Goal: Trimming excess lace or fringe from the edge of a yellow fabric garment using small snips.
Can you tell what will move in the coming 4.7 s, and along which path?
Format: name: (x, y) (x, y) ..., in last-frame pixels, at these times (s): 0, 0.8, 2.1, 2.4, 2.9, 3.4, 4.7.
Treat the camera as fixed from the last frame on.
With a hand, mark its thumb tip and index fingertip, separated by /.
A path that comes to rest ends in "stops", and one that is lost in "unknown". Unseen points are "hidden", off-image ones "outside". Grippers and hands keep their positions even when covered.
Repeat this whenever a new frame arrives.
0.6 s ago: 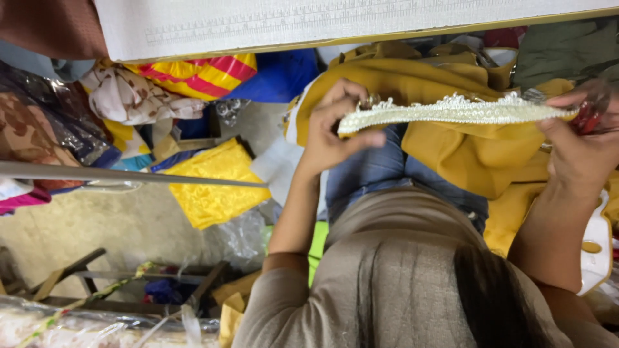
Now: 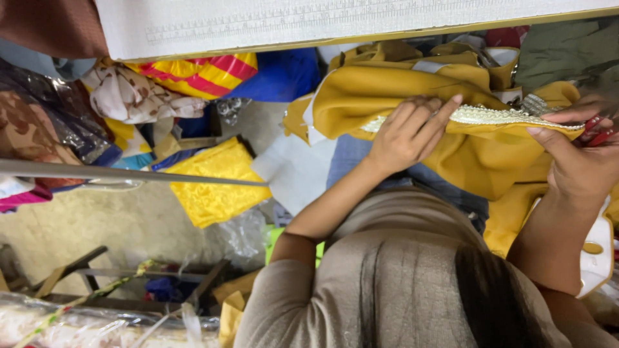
red thread snips: (597, 130) (530, 123) (492, 128) (492, 129) (493, 129) (492, 129) (486, 126)
left hand: (443, 119)/(454, 99) (455, 127)/(423, 126) (450, 129)/(418, 118) (449, 129)/(417, 117) (450, 127)/(417, 115) (448, 127)/(414, 115) (449, 124)/(422, 116)
right hand: (528, 123)/(554, 119) (481, 129)/(496, 115) (464, 132)/(490, 123) (463, 130)/(490, 125) (464, 130)/(492, 122) (463, 123)/(488, 125) (455, 127)/(485, 122)

